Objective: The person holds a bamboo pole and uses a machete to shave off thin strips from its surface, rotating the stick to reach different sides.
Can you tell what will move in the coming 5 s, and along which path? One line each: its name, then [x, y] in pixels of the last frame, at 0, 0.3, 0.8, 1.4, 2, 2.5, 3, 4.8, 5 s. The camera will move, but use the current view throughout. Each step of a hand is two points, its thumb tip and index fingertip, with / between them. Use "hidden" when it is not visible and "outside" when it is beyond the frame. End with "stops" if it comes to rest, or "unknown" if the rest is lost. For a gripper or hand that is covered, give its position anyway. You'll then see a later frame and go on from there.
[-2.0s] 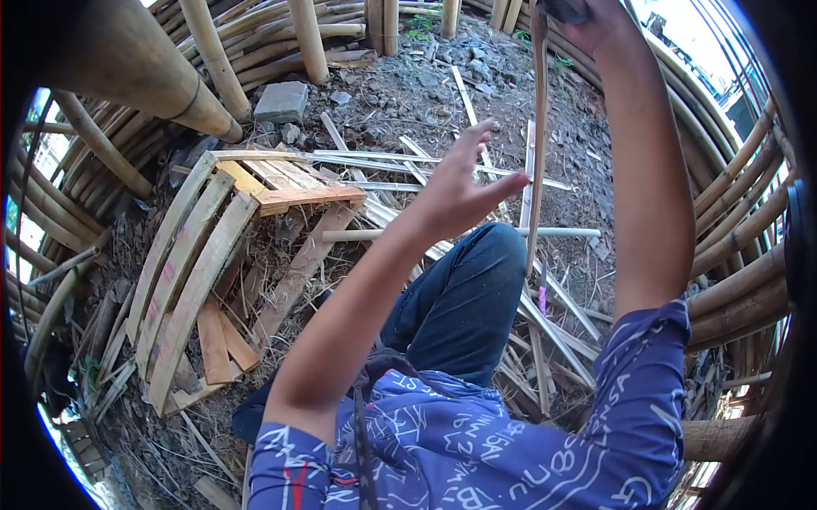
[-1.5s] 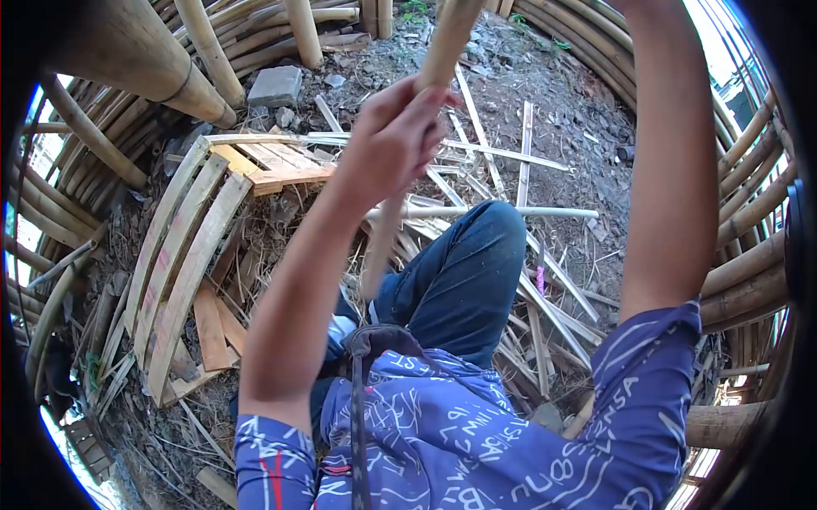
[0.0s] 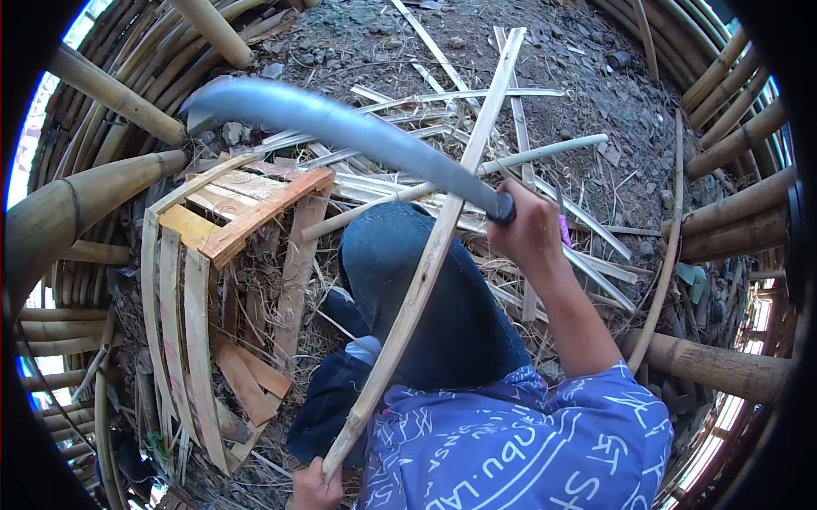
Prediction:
long split bamboo stick: [430, 261] [430, 258] [410, 251] [384, 237] [383, 244] [389, 247] [369, 244] [382, 255] [370, 262]
steel machete with dark handle: [377, 138] [384, 151] [374, 156] [397, 86] [375, 140] [383, 110] [394, 79] [580, 101] [524, 78]
left hand: [334, 465]/[327, 469] [333, 470]/[328, 472] [330, 478]/[326, 479] [327, 494]/[326, 488] [318, 490]/[316, 495] [306, 494]/[304, 495] [299, 504]/[295, 502] [272, 500]/[267, 496] [268, 488]/[262, 484]
right hand: [495, 207]/[501, 199] [503, 210]/[508, 199] [503, 191]/[503, 177] [491, 167]/[494, 160] [496, 144]/[497, 138] [495, 125]/[496, 120] [501, 122]/[503, 120] [489, 169]/[494, 171] [445, 165]/[452, 155]

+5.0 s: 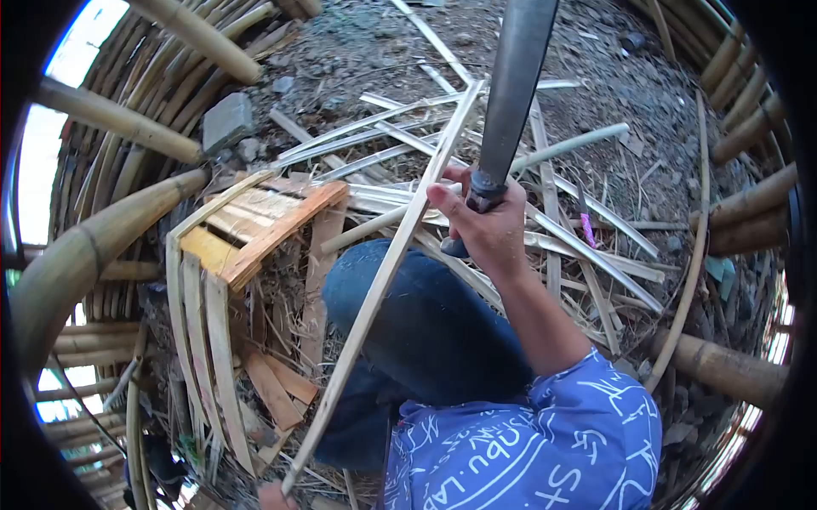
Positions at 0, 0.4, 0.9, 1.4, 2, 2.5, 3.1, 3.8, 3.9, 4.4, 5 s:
long split bamboo stick: [387, 270] [355, 327] [346, 343] [366, 301] [357, 290] [356, 308] [350, 315] [352, 330] [343, 335] [357, 346] [354, 344]
steel machete with dark handle: [512, 83] [499, 94] [511, 132] [521, 95] [356, 131] [366, 124] [415, 105] [471, 143] [491, 138] [465, 101] [324, 233]
left hand: [287, 487]/[282, 483] [295, 489]/[237, 452] unknown
right hand: [430, 190]/[441, 175] [415, 191]/[411, 186] [416, 194]/[414, 181] [401, 207]/[397, 202] [461, 242]/[469, 224] [487, 193]/[494, 192] [511, 177]/[517, 170] [476, 230]/[483, 232] [474, 225]/[484, 224] [467, 251]/[481, 244] [454, 236]/[456, 224]

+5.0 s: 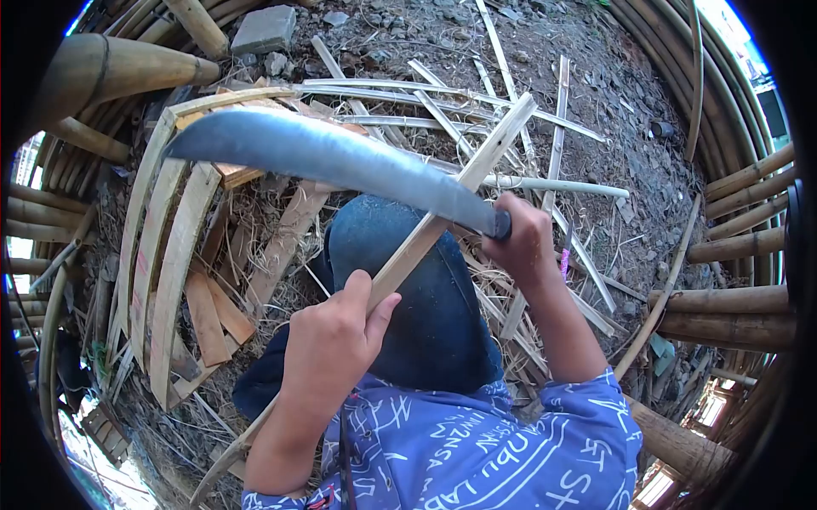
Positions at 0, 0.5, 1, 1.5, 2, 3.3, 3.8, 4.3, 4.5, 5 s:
long split bamboo stick: [380, 288] [388, 281] [378, 283] [377, 283] [376, 281] [361, 260] [357, 269] [351, 266] [351, 269] [363, 284]
steel machete with dark handle: [364, 166] [348, 156] [348, 208] [388, 183] [480, 109] [579, 131] [557, 133] [503, 116] [510, 115] [501, 120]
left hand: [394, 295]/[362, 300] [395, 295]/[361, 301] [389, 297]/[354, 307] [384, 300]/[348, 303] [379, 302]/[342, 307] [356, 295]/[330, 291] [349, 287]/[329, 295] [343, 281]/[331, 295] [350, 283]/[332, 294] [385, 294]/[340, 294]
right hand: [491, 219]/[500, 209] [479, 226]/[490, 217] [479, 211]/[488, 201] [496, 200]/[508, 188] [534, 176]/[540, 175] [479, 210]/[497, 213] [453, 229]/[474, 214] [427, 219]/[450, 203] [429, 218]/[450, 204] [421, 216]/[441, 192]

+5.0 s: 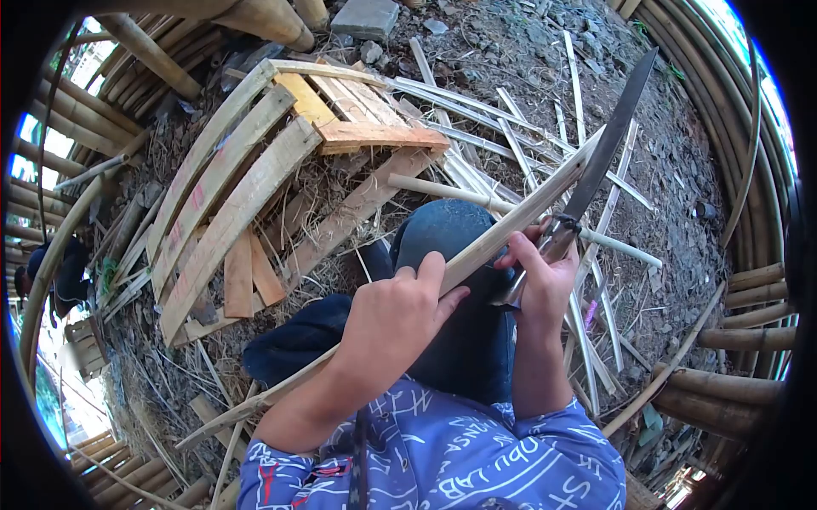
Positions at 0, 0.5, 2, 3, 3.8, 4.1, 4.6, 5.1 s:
long split bamboo stick: [447, 277] [442, 293] [423, 295] [420, 296] [432, 292] [450, 279] stops
steel machete with dark handle: [595, 172] [625, 191] [430, 156] [443, 159] [548, 136] [598, 162] [598, 195] [458, 166]
left hand: [463, 290]/[423, 280] [417, 322]/[392, 302] [471, 272]/[438, 257] [464, 272]/[435, 263] [452, 282]/[424, 270] [447, 294]/[418, 281] stops
right hand: [514, 231]/[531, 217] [532, 242]/[552, 231] [505, 273]/[511, 268] [521, 261]/[532, 263] [567, 217]/[570, 224] [580, 230]/[582, 240] [551, 242]/[558, 251] [550, 257]/[561, 243]

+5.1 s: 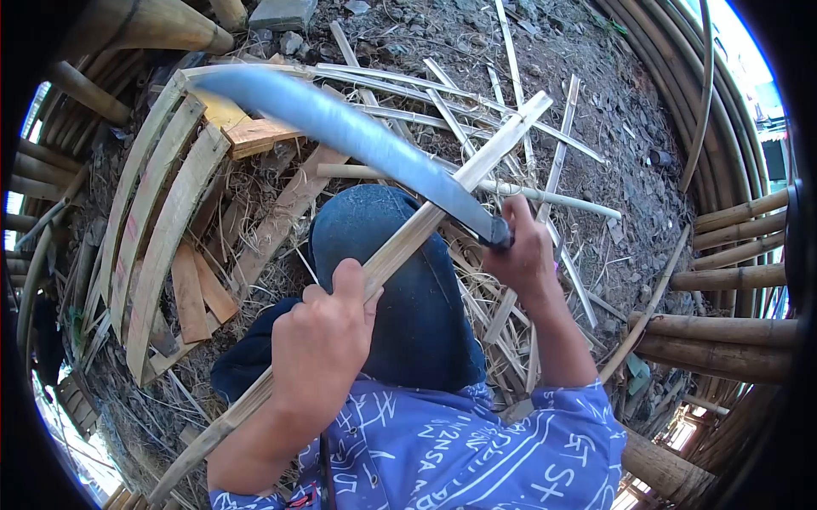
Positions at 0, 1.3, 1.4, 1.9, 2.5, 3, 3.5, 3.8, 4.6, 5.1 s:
long split bamboo stick: [377, 270] [369, 275] [366, 278] [337, 300] [337, 321] [323, 331] [328, 325] [345, 315] [359, 310] [353, 305]
steel machete with dark handle: [377, 147] [455, 115] [517, 156] [553, 133] [537, 143] [556, 161] [569, 132] [437, 128] [377, 153] [461, 108]
left hand: [372, 290]/[342, 281] [381, 284]/[348, 278] [380, 285]/[348, 279] [383, 283]/[345, 280] [366, 321]/[335, 288] [257, 393]/[231, 384] [326, 332]/[300, 326] [358, 290]/[341, 274] [372, 262]/[365, 254] [360, 267]/[351, 261]
right hand: [494, 229]/[503, 212] [497, 203]/[502, 203] [501, 200]/[505, 204] [478, 209]/[486, 206] [482, 186]/[482, 188] [499, 182]/[499, 194] [491, 238]/[504, 232] [452, 270]/[462, 266] [449, 257]/[457, 249] [469, 200]/[477, 207]

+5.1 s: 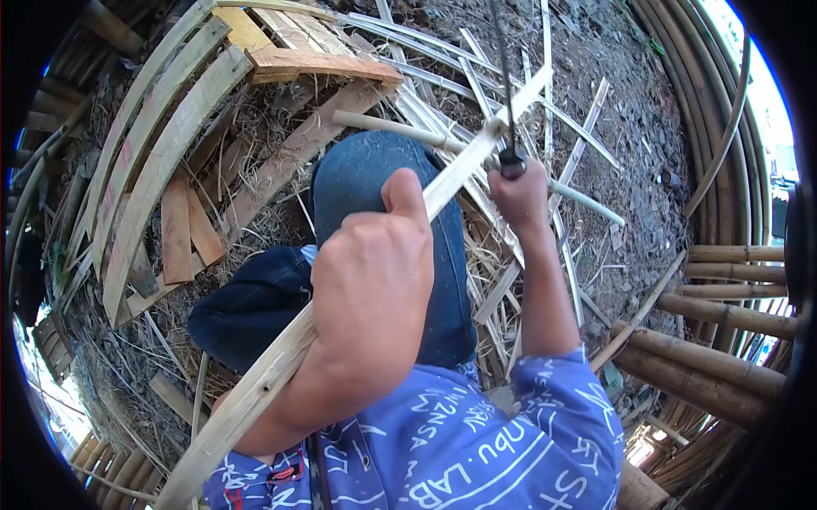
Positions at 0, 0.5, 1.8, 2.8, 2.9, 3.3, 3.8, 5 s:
long split bamboo stick: [370, 255] [374, 246] [399, 219] [399, 224] [391, 228] [395, 219] [423, 194] [389, 207]
steel machete with dark handle: [506, 76] [454, 114] [587, 105] [387, 73] [450, 59] [551, 77] [559, 84] [542, 66]
left hand: [385, 213]/[377, 204] [387, 213]/[380, 196] [354, 243]/[346, 221] [372, 221]/[369, 218] [364, 226]/[362, 224] [356, 241]/[348, 212] [374, 239]/[369, 209] [339, 267]/[334, 242]
right hand: [497, 169]/[503, 179] [471, 188]/[480, 189] [544, 150]/[544, 166] [487, 168]/[488, 163] [497, 153]/[497, 153] [533, 146]/[532, 149] [520, 174]/[523, 177] [542, 138]/[545, 140]

